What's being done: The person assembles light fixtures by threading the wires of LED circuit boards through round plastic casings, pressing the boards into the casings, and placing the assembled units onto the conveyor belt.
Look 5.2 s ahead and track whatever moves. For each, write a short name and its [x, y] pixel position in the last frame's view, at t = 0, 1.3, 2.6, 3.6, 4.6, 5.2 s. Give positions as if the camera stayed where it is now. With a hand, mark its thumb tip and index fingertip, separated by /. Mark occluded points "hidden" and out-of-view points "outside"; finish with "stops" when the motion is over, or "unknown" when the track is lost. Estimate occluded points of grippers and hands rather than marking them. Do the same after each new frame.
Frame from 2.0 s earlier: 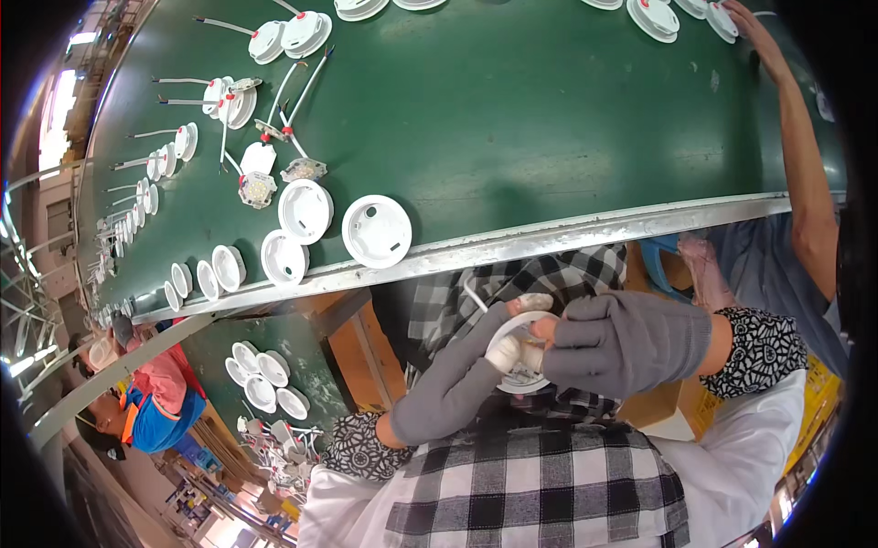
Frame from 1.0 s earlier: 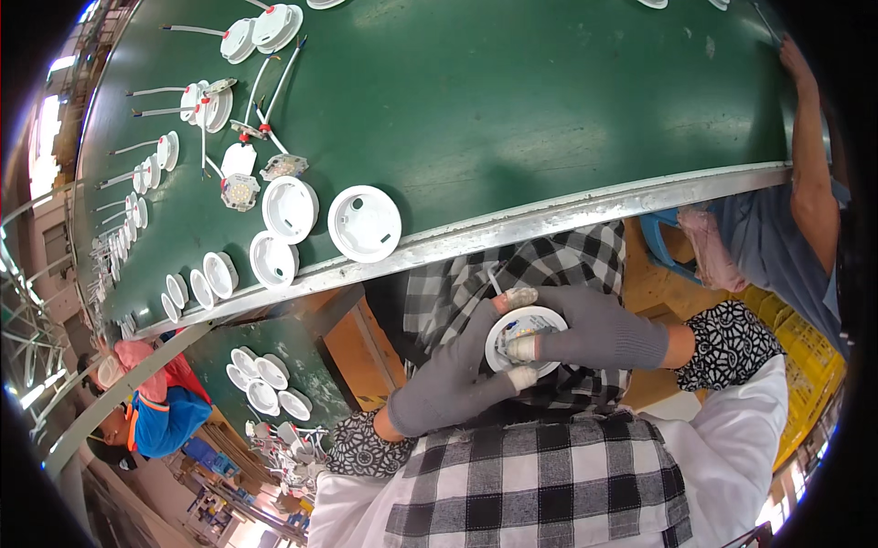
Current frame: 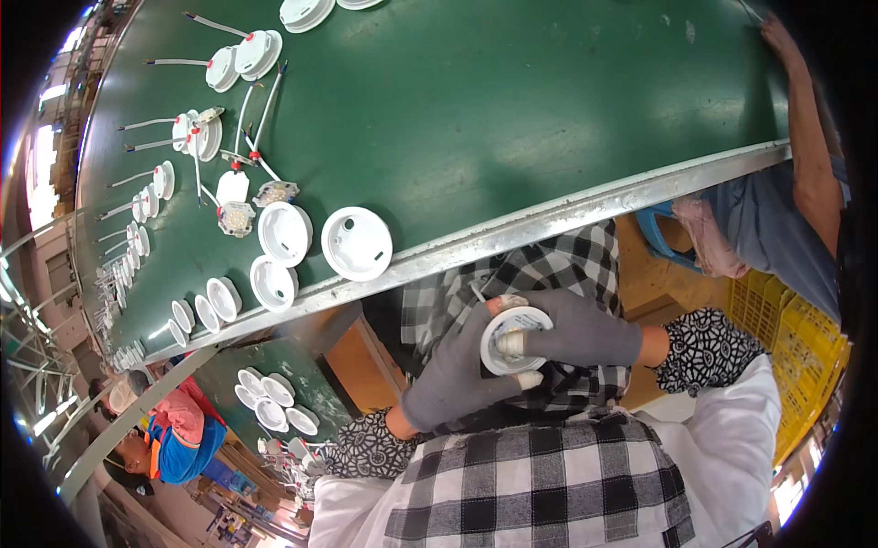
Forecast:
white round casing with wired LED board: [516, 341] [506, 327] outside stops
white round plastic casing: [357, 244] [357, 244] [357, 244] [357, 244] [368, 238] [443, 293]
LED board with white wire: [233, 186] [233, 186] [153, 178] [493, 315] [673, 181] [506, 238]
left hand: [531, 386]/[514, 303] [528, 368]/[490, 288] [120, 198]/[122, 200] [433, 367]/[452, 368] [348, 233]/[337, 191] [404, 294]/[399, 249]
right hand: [509, 342]/[500, 322] [501, 332]/[486, 293] [524, 182]/[507, 146] [465, 343]/[465, 342] [673, 177]/[649, 164] [475, 249]/[474, 223]

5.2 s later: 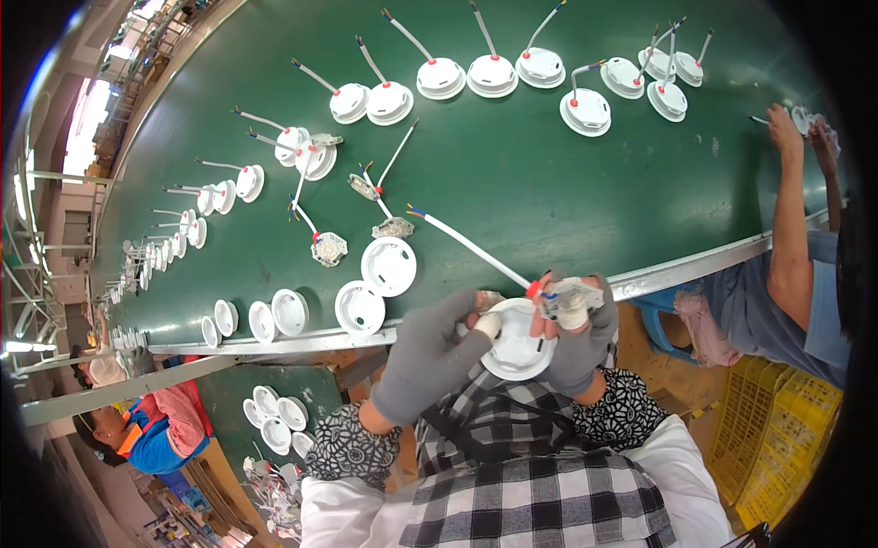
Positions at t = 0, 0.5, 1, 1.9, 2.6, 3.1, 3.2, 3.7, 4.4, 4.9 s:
white round plastic casing: [516, 338] [501, 363] [437, 341] [455, 365] [457, 378] [450, 398] [455, 397] [488, 424] [510, 450] [491, 422]
LED board with white wire: [571, 300] [568, 320] [590, 375] [462, 376] [461, 381] [456, 408] [461, 406] hidden hidden [496, 416]
left hand: [490, 334]/[486, 301] [507, 404]/[487, 327] [463, 363]/[410, 313] [464, 377]/[435, 336] [463, 395]/[438, 340] [429, 409]/[433, 390] [430, 412]/[436, 395] [471, 445]/[471, 434] [477, 461]/[476, 457] [494, 449]/[480, 390]
right hand: [556, 302]/[555, 285] [569, 334]/[559, 304] [567, 386]/[566, 377] [477, 398]/[472, 362] [460, 414]/[482, 334] [460, 439]/[472, 352] [461, 437]/[482, 356] [492, 458]/[477, 387] [509, 471]/[490, 432] [469, 440]/[477, 378]

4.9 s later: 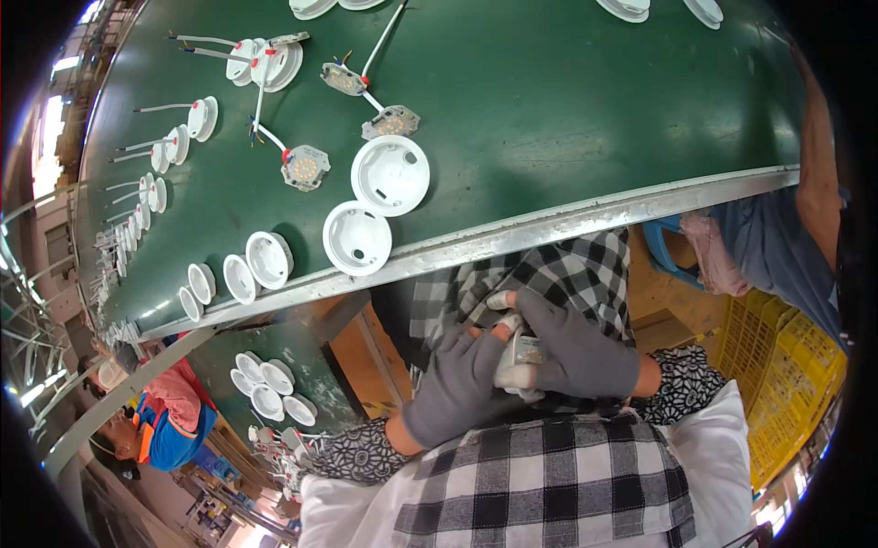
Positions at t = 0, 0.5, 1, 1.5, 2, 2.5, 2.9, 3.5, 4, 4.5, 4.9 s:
white round plastic casing: [524, 359] [515, 387] [514, 384] [508, 387] [498, 370] [496, 371] [493, 366] [491, 372] [489, 369] [490, 374] [492, 378]
LED board with white wire: [528, 351] [514, 385] [513, 386] [506, 378] [498, 368] [495, 370] [491, 363] [489, 369] [487, 368] [488, 372] [491, 376]
left hand: [528, 389]/[509, 320] [515, 429]/[512, 338] [523, 423]/[515, 345] [511, 388]/[515, 353] [505, 394]/[504, 338] [516, 417]/[499, 333] [516, 406]/[491, 326] [516, 411]/[489, 329] [523, 406]/[489, 331] [521, 402]/[490, 338] [520, 413]/[493, 341]
right hand: [506, 388]/[503, 306] [554, 395]/[535, 392] [550, 407]/[531, 392] [532, 387]/[510, 356] [511, 372]/[501, 352] [503, 373]/[491, 349] [509, 376]/[494, 341] [506, 370]/[493, 345] [504, 364]/[488, 340] [499, 369]/[487, 346] [498, 372]/[487, 349]

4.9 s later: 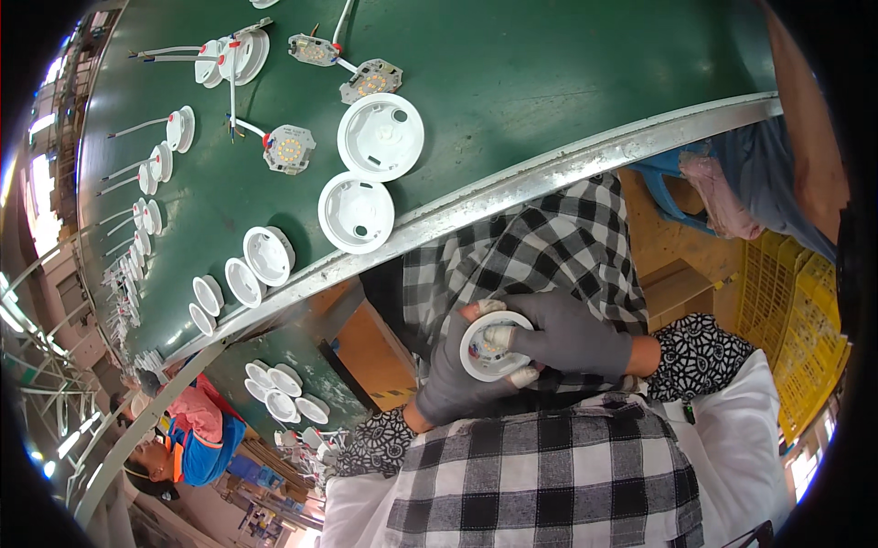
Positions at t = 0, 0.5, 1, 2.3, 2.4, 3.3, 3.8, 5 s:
white round plastic casing: [497, 347] [506, 329] outside outside stops
LED board with white wire: [495, 345] [507, 328] hidden hidden hidden hidden hidden hidden
LED board with white wire: [251, 27] [251, 27] [251, 27] [496, 261] [528, 221] [655, 128] [620, 130] [534, 200]
white round plastic casing: [380, 137] [380, 137] [380, 137] [380, 137] [380, 137] [380, 137] [380, 137] [477, 249]
white round plastic casing: [355, 212] [355, 212] [355, 212] [355, 212] [355, 212] [311, 228] [221, 275] [221, 275]
left hand: [532, 382]/[495, 309] [523, 371]/[485, 284] [265, 111]/[236, 90] [445, 319]/[440, 298] [424, 307]/[416, 285] [349, 221]/[290, 195] [339, 167]/[318, 145] [465, 303]/[458, 239]
right hand: [501, 339]/[489, 317] [510, 327]/[491, 304] outside [496, 252]/[497, 276] [523, 215]/[538, 260] [641, 123]/[634, 158] [617, 115]/[610, 155] [563, 187]/[522, 189]

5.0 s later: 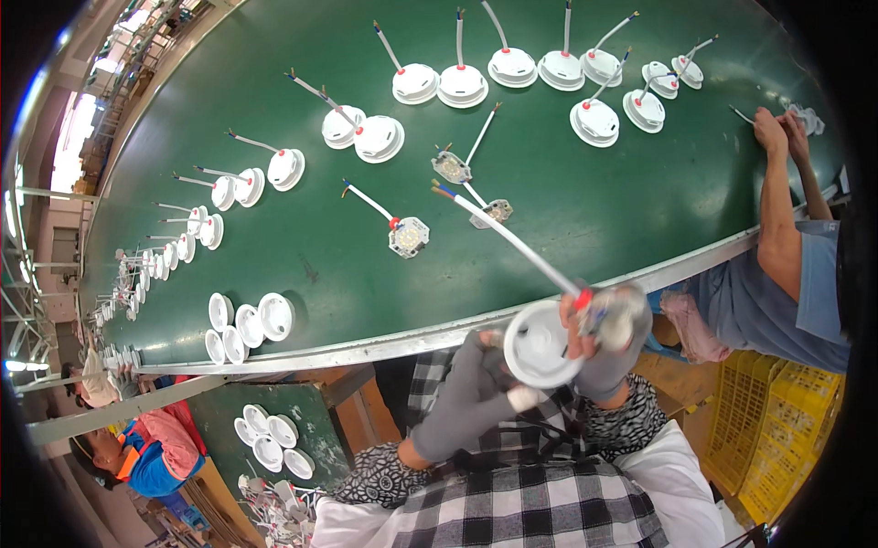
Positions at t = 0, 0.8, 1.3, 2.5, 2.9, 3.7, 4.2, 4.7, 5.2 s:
LED board with white wire: [613, 316] [593, 348] [556, 383] [468, 382] [464, 402] hidden hidden hidden [459, 439]
white round plastic casing: [545, 344] [475, 365] [435, 354] [463, 378] [462, 399] [476, 413] [497, 442] [494, 429] [464, 441]
left hand: [525, 380]/[518, 339] [497, 403]/[458, 333] [468, 377]/[413, 330] [475, 401]/[445, 358] [427, 415]/[433, 399] [461, 440]/[462, 425] [477, 460]/[480, 449] [472, 458]/[470, 433] [468, 484]/[473, 407]
right hand: [606, 311]/[580, 310] [601, 378]/[584, 344] [551, 407]/[558, 382] [464, 415]/[484, 333] [460, 434]/[476, 359] [484, 465]/[480, 383] [505, 470]/[486, 428] [494, 461]/[486, 412] [503, 454]/[479, 432]

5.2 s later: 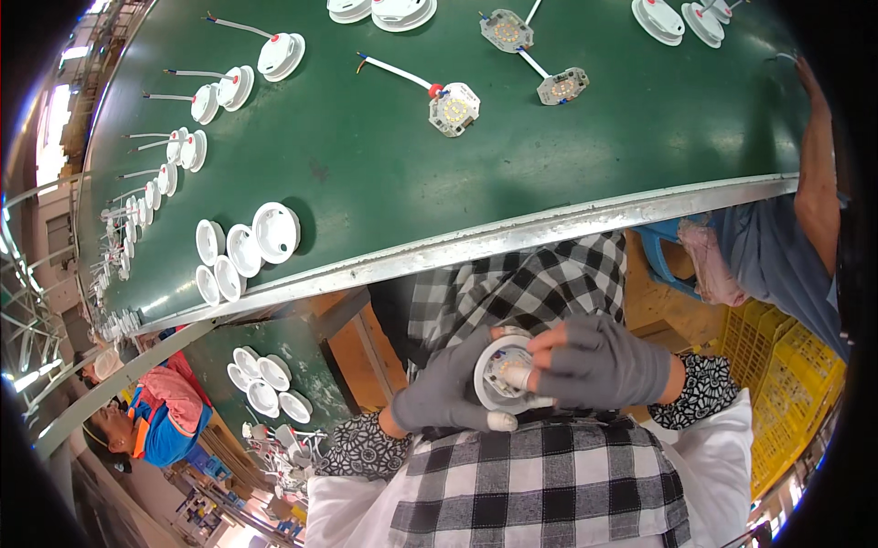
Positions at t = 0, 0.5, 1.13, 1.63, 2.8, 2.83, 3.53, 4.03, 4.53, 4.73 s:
LED board with white wire: [509, 373] [507, 383] [500, 370] [495, 360] [478, 343] [479, 345] [486, 351] [486, 352] [487, 342] [496, 330]
white round plastic casing: [509, 374] [507, 381] [500, 373] [494, 363] [477, 346] [479, 348] [487, 354] [487, 354] [488, 345] [496, 332]
left hand: [509, 427]/[509, 330] [508, 435]/[512, 342] [501, 379]/[502, 337] [507, 395]/[509, 326] [511, 390]/[476, 303] [512, 391]/[477, 304] [515, 404]/[488, 314] [512, 405]/[491, 315] [515, 398]/[492, 306] [520, 396]/[491, 290]
right hand: [548, 388]/[525, 362] [545, 409]/[526, 400] [524, 371]/[503, 350] [512, 358]/[501, 346] [487, 347]/[483, 325] [485, 347]/[482, 326] [492, 347]/[479, 321] [485, 354]/[477, 330] [496, 345]/[479, 315] [508, 337]/[488, 307]

